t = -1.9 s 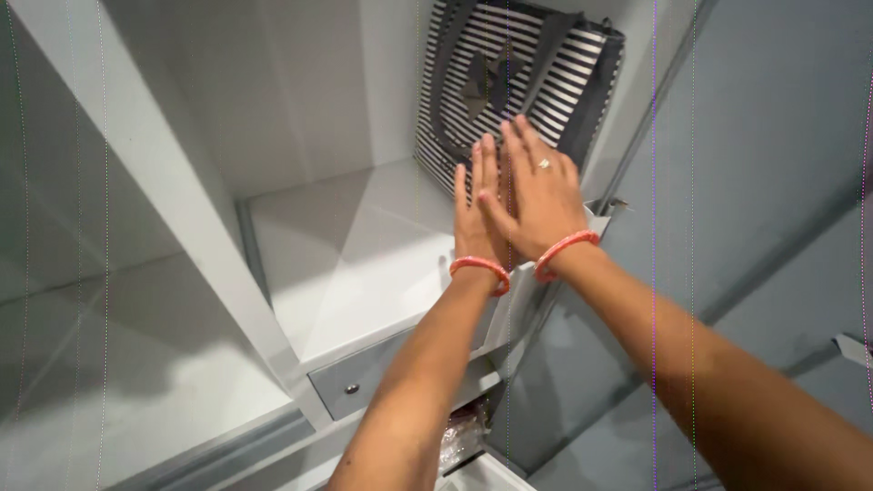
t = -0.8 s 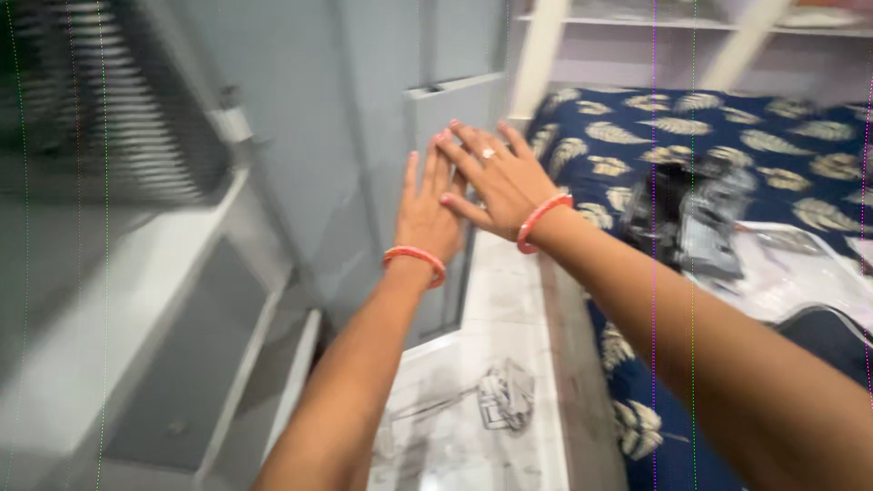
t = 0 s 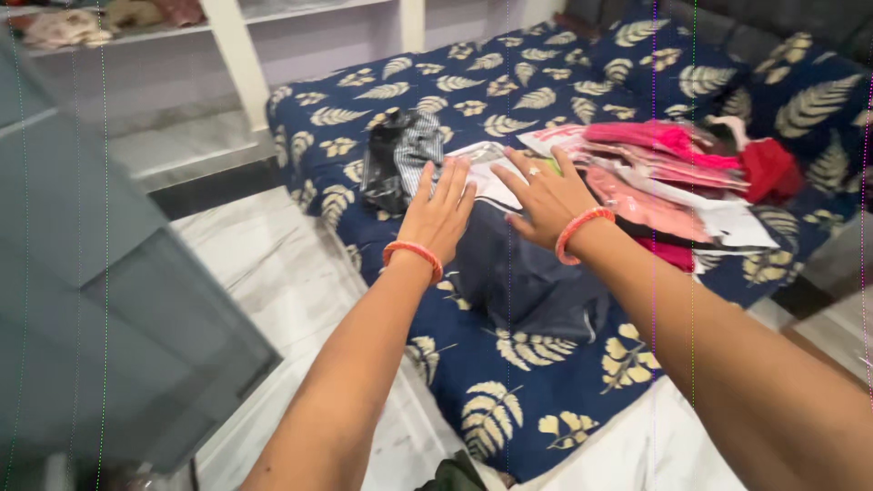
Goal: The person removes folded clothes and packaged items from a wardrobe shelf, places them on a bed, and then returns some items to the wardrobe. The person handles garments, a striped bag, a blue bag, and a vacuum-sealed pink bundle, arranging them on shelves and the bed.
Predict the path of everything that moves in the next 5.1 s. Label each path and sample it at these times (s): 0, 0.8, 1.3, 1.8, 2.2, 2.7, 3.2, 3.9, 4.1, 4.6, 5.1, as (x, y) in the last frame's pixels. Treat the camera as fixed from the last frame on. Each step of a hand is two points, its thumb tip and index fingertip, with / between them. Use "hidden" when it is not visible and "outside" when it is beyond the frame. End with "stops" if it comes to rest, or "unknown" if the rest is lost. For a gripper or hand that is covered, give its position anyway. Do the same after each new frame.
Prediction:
navy blue duffel bag with white piping: (525, 273) (525, 273) (525, 273) (525, 273) (525, 273) (525, 273) (525, 273) (558, 212) (555, 214) (558, 232) (449, 337)
left hand: (459, 223)/(471, 181) (577, 206)/(583, 186) (698, 202)/(693, 193) (698, 217)/(691, 212) (601, 216)/(599, 204) (555, 217)/(563, 174) (539, 210)/(541, 175) (531, 198)/(536, 178) (529, 193)/(528, 188) (518, 238)/(507, 234) (391, 260)/(377, 268)
right hand: (511, 220)/(499, 166) (683, 229)/(684, 174) (845, 232)/(851, 181) (847, 237)/(862, 186) (712, 219)/(707, 174) (636, 218)/(629, 177) (608, 227)/(597, 194) (603, 234)/(590, 202) (600, 232)/(583, 214) (558, 173)/(547, 178) (387, 148)/(375, 121)

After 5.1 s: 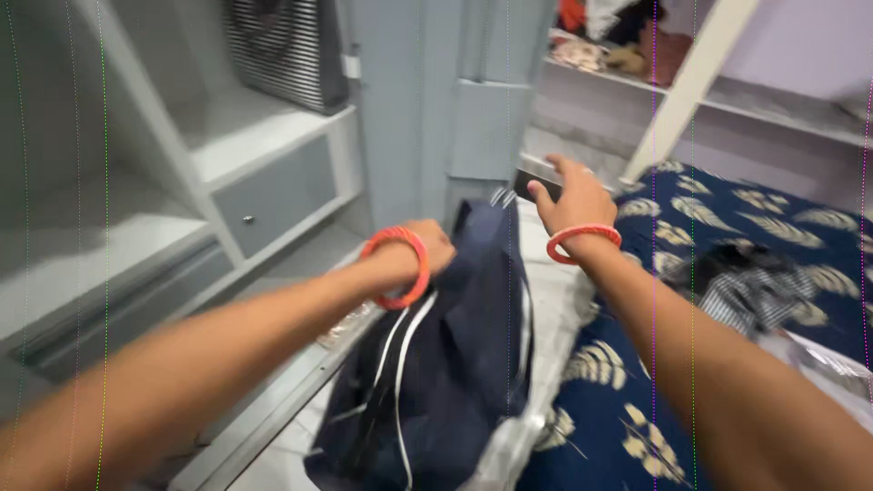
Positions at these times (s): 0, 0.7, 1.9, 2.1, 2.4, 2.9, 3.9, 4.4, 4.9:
navy blue duffel bag with white piping: (439, 352) (287, 97) (234, 78) (232, 74) (221, 84) (198, 74) (218, 65) (218, 65) hidden
left hand: (446, 251)/(442, 253) (200, 1)/outside (238, 11)/(225, 13) (256, 22)/(240, 26) (253, 26)/(233, 32) outside (356, 86)/(350, 77) (464, 154)/(469, 150) (640, 273)/(639, 268)
right hand: (535, 191)/(553, 170) (387, 30)/(337, 80) (251, 120)/(297, 64) (262, 119)/(297, 75) (266, 138)/(296, 86) (273, 137)/(267, 102) (348, 153)/(354, 143) (443, 211)/(458, 202) (607, 316)/(643, 318)

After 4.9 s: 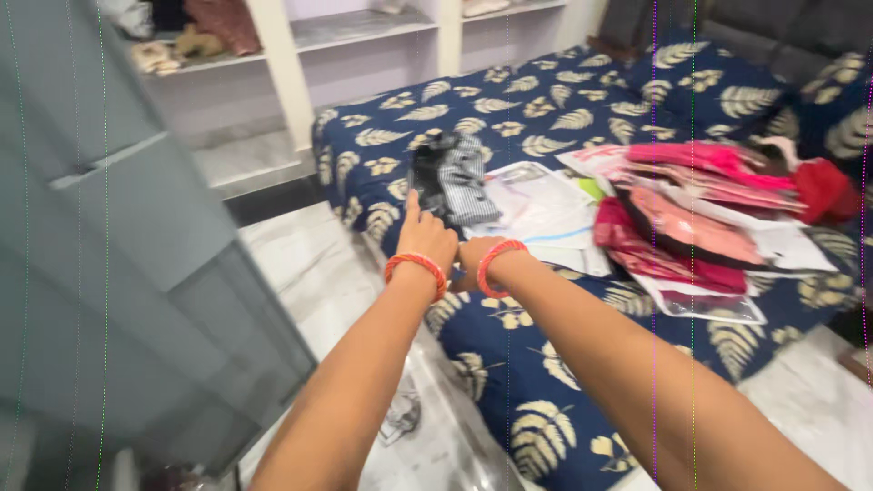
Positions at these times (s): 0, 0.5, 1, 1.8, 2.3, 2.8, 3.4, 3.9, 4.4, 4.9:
salmon-pink garment in clear plastic cover: (693, 229) (693, 229) (693, 229) (693, 229) (693, 229) (693, 229) (680, 211) (696, 198) (654, 222) (637, 238)
left hand: (446, 247)/(438, 243) (646, 259)/(640, 248) (752, 275)/(747, 270) (757, 265)/(747, 261) (708, 227)/(692, 212) (671, 235)/(645, 237) (662, 218)/(646, 228) (659, 221)/(655, 231) (596, 235)/(587, 249) (607, 264)/(607, 285)
right hand: (455, 293)/(468, 270) (669, 302)/(662, 272) (836, 337)/(835, 309) outside (801, 243)/(783, 219) (763, 226)/(745, 204) (773, 229)/(749, 208) (762, 229)/(737, 209) (705, 233)/(679, 213) (682, 232)/(658, 213)

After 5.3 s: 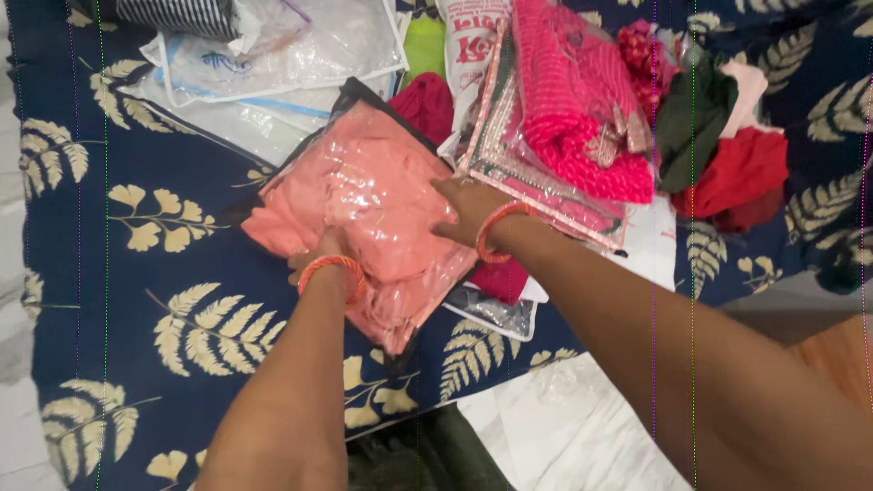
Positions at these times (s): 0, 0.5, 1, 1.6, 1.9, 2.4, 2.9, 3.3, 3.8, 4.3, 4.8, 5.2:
salmon-pink garment in clear plastic cover: (371, 221) (369, 218) (356, 233) (202, 339) (216, 347) (22, 377) hidden hidden hidden hidden hidden hidden
left hand: (336, 228)/(309, 266) (320, 235)/(286, 277) (272, 241)/(277, 255) (75, 379)/(66, 376) (75, 375)/(91, 385) outside unknown
right hand: (437, 232)/(438, 181) (451, 227)/(451, 180) (440, 216)/(436, 166) (306, 282)/(321, 222) (292, 308)/(337, 269) (113, 291)/(175, 250) unknown

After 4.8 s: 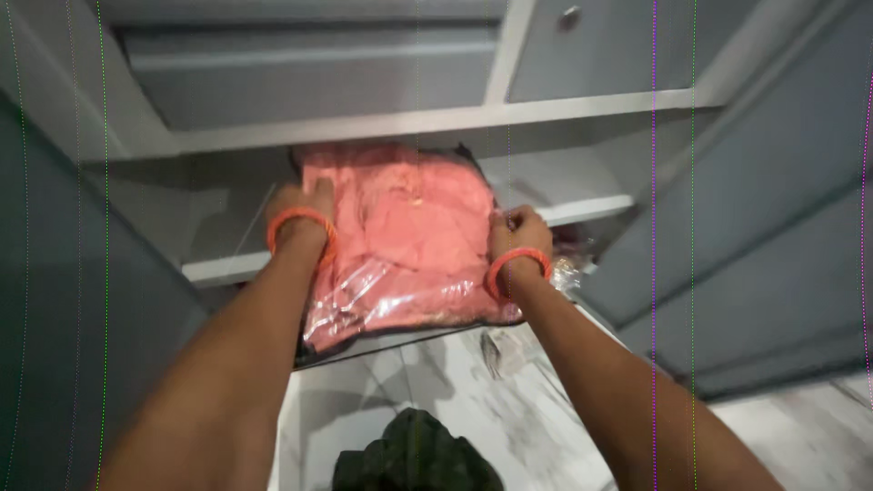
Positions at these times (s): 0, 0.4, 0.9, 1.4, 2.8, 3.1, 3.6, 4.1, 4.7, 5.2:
salmon-pink garment in clear plastic cover: (402, 243) (362, 211) (350, 200) (322, 168) (293, 168) (284, 165) (285, 165) (281, 173) (279, 171) (272, 166)
left hand: (324, 178)/(308, 202) (275, 150)/(252, 171) (246, 154)/(230, 176) (289, 149)/(247, 130) (291, 132)/(277, 108) (277, 124)/(239, 118) (280, 121)/(239, 75) (276, 134)/(228, 83) (275, 125)/(221, 78) (270, 120)/(207, 70)
right hand: (494, 213)/(506, 221) (465, 193)/(474, 200) (438, 165)/(462, 158) (415, 148)/(447, 130) (328, 131)/(333, 93) (319, 127)/(321, 85) (318, 121)/(318, 86) (316, 128)/(314, 90) (319, 122)/(316, 91) (318, 128)/(308, 99)

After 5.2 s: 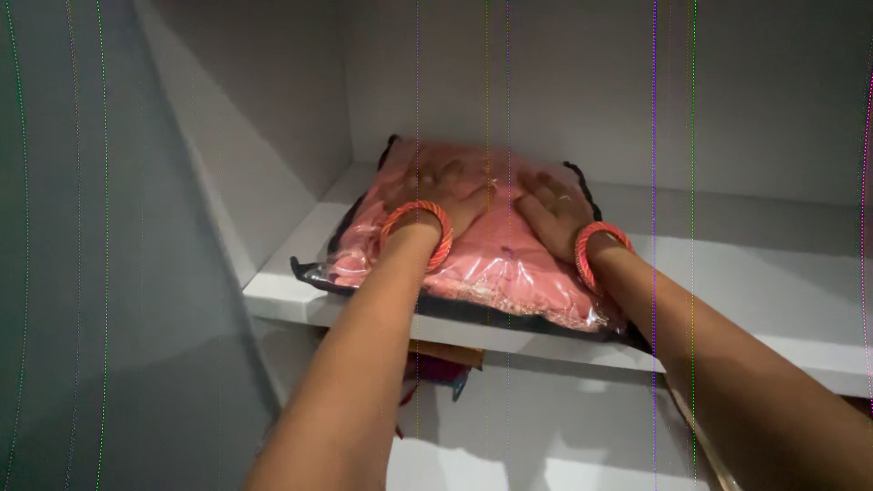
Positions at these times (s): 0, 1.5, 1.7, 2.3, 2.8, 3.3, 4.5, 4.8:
salmon-pink garment in clear plastic cover: (475, 236) (473, 245) (469, 234) (448, 219) (435, 215) (410, 212) (380, 224) (374, 226)
left hand: (492, 193)/(453, 157) (487, 201)/(451, 168) (461, 208)/(423, 175) (470, 215)/(427, 175) (485, 213)/(434, 166) (488, 218)/(445, 176) (454, 204)/(433, 149) (466, 216)/(431, 170)
right hand: (521, 212)/(515, 189) (515, 221)/(509, 200) (519, 205)/(521, 177) (494, 188)/(520, 177) (588, 264)/(570, 222) (561, 271)/(551, 230) (562, 258)/(580, 240) (558, 255)/(575, 238)

